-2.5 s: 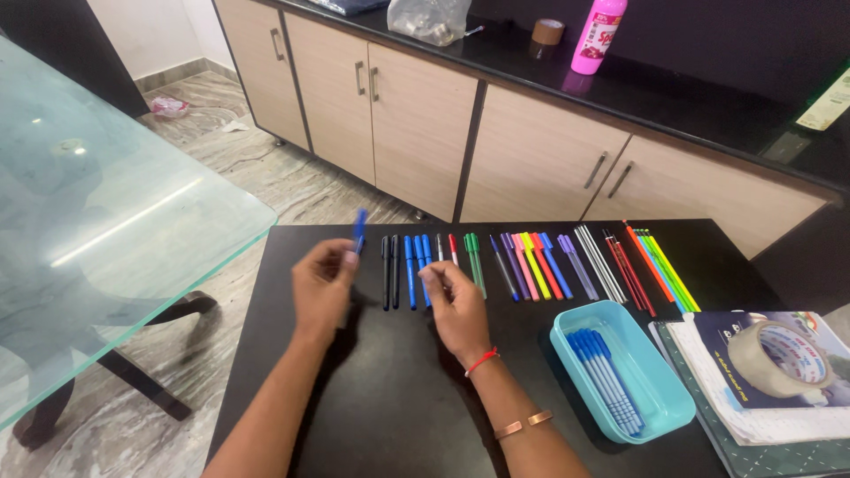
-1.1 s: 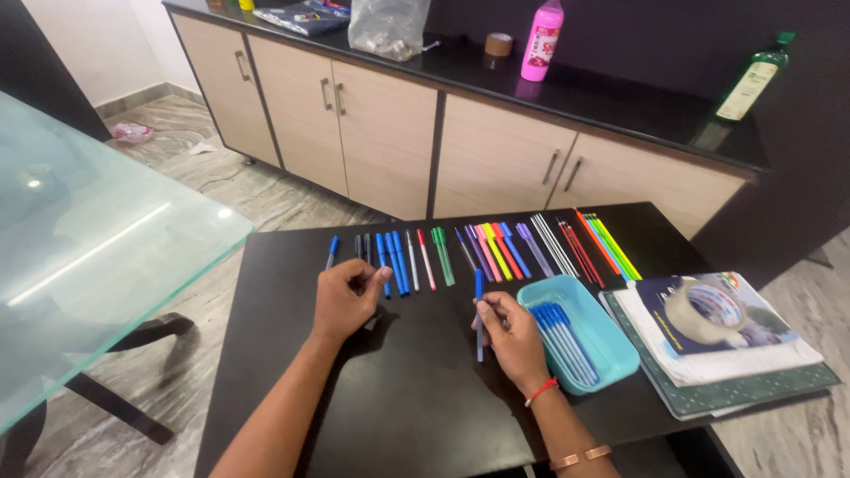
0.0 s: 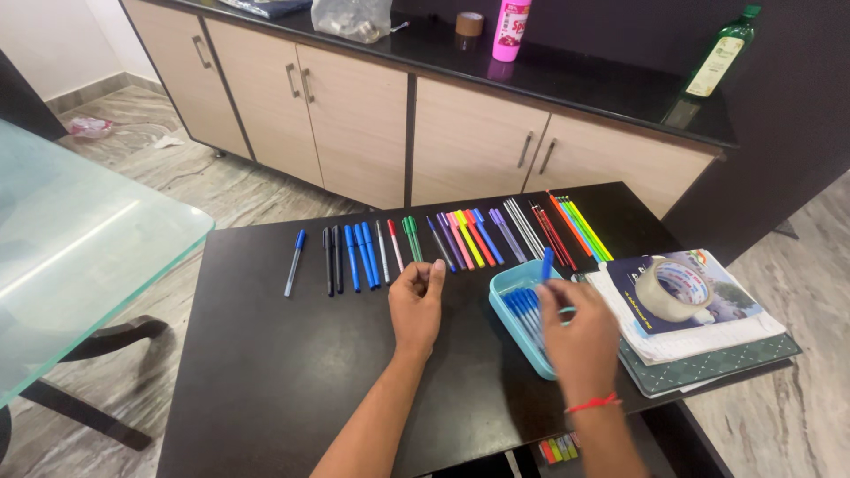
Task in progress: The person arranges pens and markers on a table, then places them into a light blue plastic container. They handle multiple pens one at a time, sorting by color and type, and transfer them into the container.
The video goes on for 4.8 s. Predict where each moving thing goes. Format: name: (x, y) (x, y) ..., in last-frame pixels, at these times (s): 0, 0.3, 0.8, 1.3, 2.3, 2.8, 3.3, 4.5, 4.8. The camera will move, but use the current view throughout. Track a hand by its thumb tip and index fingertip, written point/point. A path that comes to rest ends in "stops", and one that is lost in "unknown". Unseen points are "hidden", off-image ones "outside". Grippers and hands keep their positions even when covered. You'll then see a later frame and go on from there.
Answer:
clear pen with blue cap: (545, 276) (549, 294) (544, 307) (558, 317) stops
clear pen with blue cap: (295, 263) (295, 263) (295, 263) (295, 263) (283, 258) (280, 258) (341, 241) (405, 248) (465, 251)
left hand: (440, 264)/(440, 281) (441, 264)/(441, 280) (442, 264)/(442, 281) (423, 261)/(431, 271) (302, 254)/(286, 243) (288, 257)/(284, 254) (340, 261)/(337, 249) (382, 257)/(373, 252) (386, 261)/(378, 256)
right hand: (538, 291)/(544, 287) (549, 300)/(554, 299) (551, 309)/(550, 306) (429, 254)/(430, 251) (392, 235)/(386, 244) (382, 240)/(379, 250) (368, 248)/(363, 248) (406, 240)/(403, 239) (464, 234)/(472, 226)

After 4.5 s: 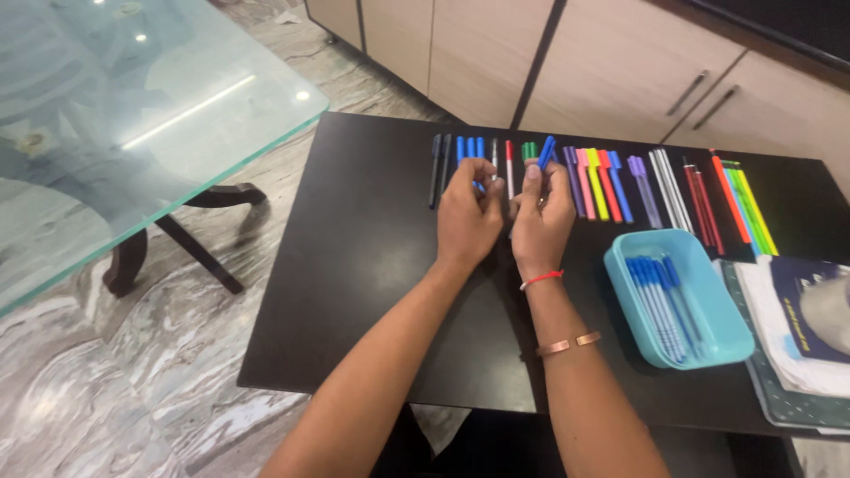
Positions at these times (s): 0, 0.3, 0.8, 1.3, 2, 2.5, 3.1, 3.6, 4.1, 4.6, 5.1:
clear pen with blue cap: (535, 175) (617, 194) (716, 270) (699, 293) hidden hidden hidden hidden hidden hidden hidden
black pen: (434, 171) (434, 171) (434, 171) (434, 171) (434, 171) (434, 171) (434, 171) (434, 171) (434, 157) (434, 143) (384, 144)
black pen: (445, 163) (445, 163) (445, 163) (445, 163) (445, 163) (445, 163) (445, 163) (445, 163) (444, 153) (443, 142) (395, 143)
solid blue pen: (460, 151) (460, 151) (460, 151) (460, 151) (460, 151) (460, 151) (460, 151) (460, 151) (460, 151) (456, 144) (407, 145)
solid blue pen: (470, 149) (470, 149) (470, 149) (470, 149) (470, 149) (470, 149) (470, 149) (470, 149) (470, 149) (465, 149) (415, 144)
solid blue pen: (479, 150) (479, 150) (479, 150) (479, 150) (479, 150) (479, 150) (479, 150) (479, 150) (479, 150) (475, 139) (420, 135)
thin grey and white pen: (494, 155) (494, 155) (494, 155) (494, 155) (494, 155) (494, 155) (494, 155) (494, 155) (494, 155) (486, 140) (432, 137)
white pen with red cap: (510, 170) (510, 170) (510, 170) (510, 170) (510, 170) (510, 170) (510, 170) (510, 170) (510, 170) (503, 149) (444, 144)
left hand: (499, 180)/(490, 171) (502, 185)/(495, 177) (505, 189)/(497, 186) (506, 190)/(498, 189) (508, 189)/(500, 187) (509, 188)/(501, 186) (509, 187)/(500, 187) (443, 166)/(433, 151) (464, 180)/(469, 147) (450, 187)/(455, 155) (397, 191)/(406, 155)
right hand: (533, 166)/(527, 164) (616, 174)/(628, 167) (707, 267)/(717, 261) (691, 285)/(703, 278) (671, 302)/(691, 295) (700, 348)/(685, 339) (733, 349)/(711, 323) (516, 242)/(508, 234) (531, 169)/(540, 150) (463, 175)/(476, 150) (406, 177)/(424, 144)

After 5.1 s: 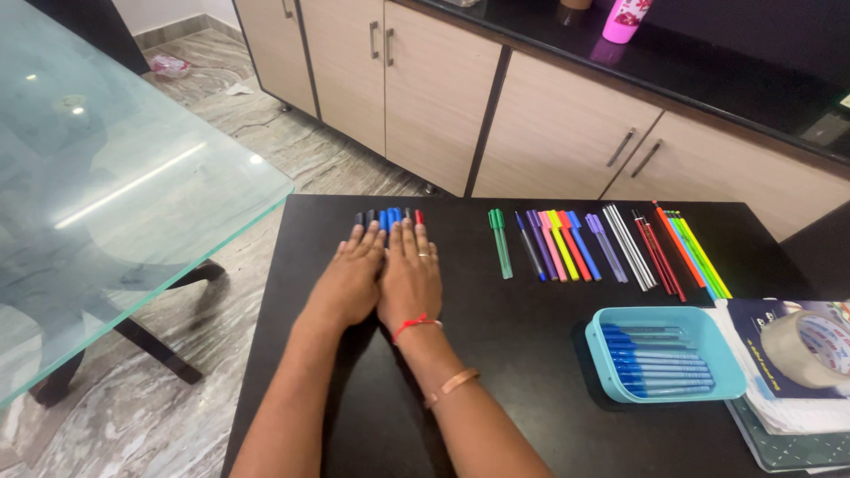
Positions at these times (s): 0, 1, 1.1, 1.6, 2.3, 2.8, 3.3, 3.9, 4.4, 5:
black pen: (359, 222) hidden hidden (350, 217) (338, 229) (330, 237) (390, 220) (462, 276) (494, 327) (612, 348)
black pen: (369, 220) (353, 228) (351, 227) hidden hidden (349, 248) stops
solid blue pen: (382, 223) (365, 244) (365, 244) (374, 220) (363, 248) stops
solid blue pen: (390, 222) (378, 243) (376, 242) stops
solid blue pen: (397, 216) (387, 223) (385, 221) (385, 232) (384, 247) stops
thin grey and white pen: (408, 215) (396, 217) (392, 215) (392, 246) stops
white pen with red cap: (418, 219) (405, 221) (402, 221) (406, 246) stops
pair of green pens: (501, 243) (501, 243) (501, 243) (494, 218) (426, 227) (440, 250) stops
left hand: (375, 267)/(381, 231) (348, 242)/(344, 212) (347, 241)/(343, 210) (380, 247)/(383, 214) (363, 233)/(362, 209) (336, 245)/(320, 235) (389, 232)/(386, 214) (462, 289)/(466, 261) (487, 268)/(479, 255) (516, 284)/(518, 281)
right hand: (385, 255)/(399, 221) (377, 264)/(381, 231) (382, 259)/(386, 225) (467, 241)/(483, 218) (418, 237)/(424, 213) (465, 240)/(460, 239) (459, 253)/(453, 253) (469, 258)/(463, 259) (511, 302)/(501, 301) (634, 340)/(658, 319)

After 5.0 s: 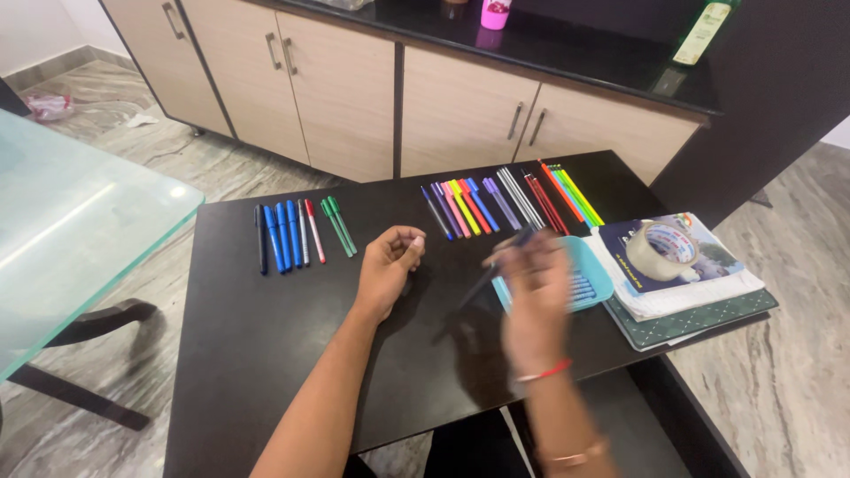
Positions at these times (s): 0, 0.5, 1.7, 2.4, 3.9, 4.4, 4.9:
black pen: (494, 270) (540, 261) stops
black pen: (260, 239) (260, 239) (260, 239) (260, 239) (261, 229) (259, 230) (229, 205)
left hand: (420, 241)/(423, 239) (419, 239)/(422, 238) (368, 217)/(367, 216) (236, 223)/(227, 219) (258, 236)/(239, 229) (261, 237)/(241, 229) (231, 222)/(230, 215)
right hand: (504, 256)/(522, 238) (536, 263)/(522, 255) (371, 228)/(376, 238) (381, 242)/(365, 246) stops

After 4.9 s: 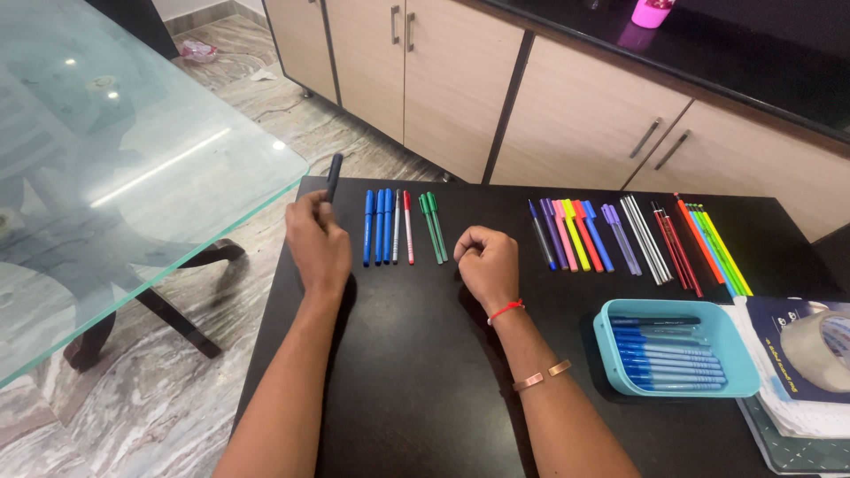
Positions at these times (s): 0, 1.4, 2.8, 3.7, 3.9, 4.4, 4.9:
black pen: (328, 190) (495, 290) (700, 309) (658, 318) (659, 321) (661, 327) (661, 327)
left hand: (326, 207)/(326, 198) (462, 243)/(457, 243) (483, 246)/(483, 249) (484, 246)/(483, 249) (485, 246)/(484, 249) (465, 232)/(467, 234) (471, 231)/(468, 230)
right hand: (477, 254)/(458, 252) (498, 270)/(495, 259) (700, 320)/(694, 301) (637, 319)/(631, 309) (596, 281)/(594, 270) (469, 236)/(461, 241) (465, 231)/(457, 230)

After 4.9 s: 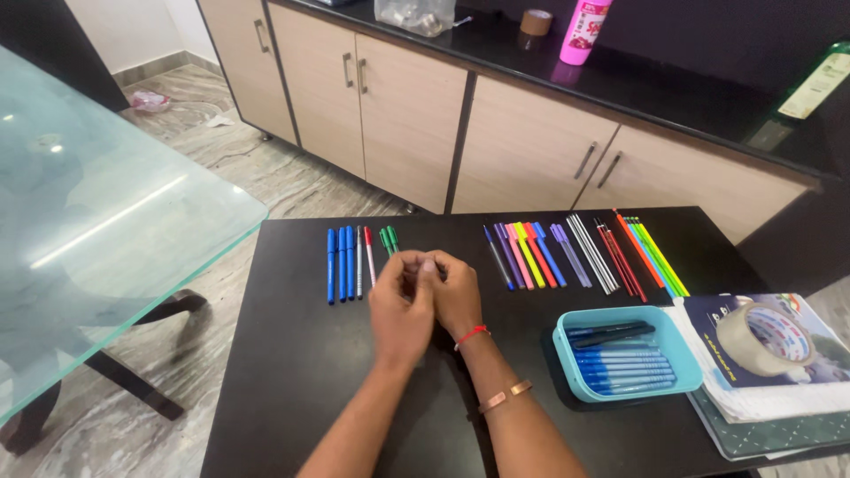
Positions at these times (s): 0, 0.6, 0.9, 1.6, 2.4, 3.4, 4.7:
solid blue pen: (331, 266) (331, 266) (331, 260) (313, 262) (409, 256) (471, 244) (610, 350)
left hand: (428, 262)/(426, 262) (336, 255)/(311, 249) (332, 264)/(314, 251) (318, 268)/(307, 254) (402, 275)/(398, 243) (436, 273)/(421, 269) (457, 287)/(439, 275)
right hand: (425, 262)/(417, 262) (431, 257)/(417, 257) (429, 259)/(415, 259) (428, 260)/(414, 260) (404, 252)/(403, 246) (479, 232)/(476, 226) (620, 357)/(605, 341)

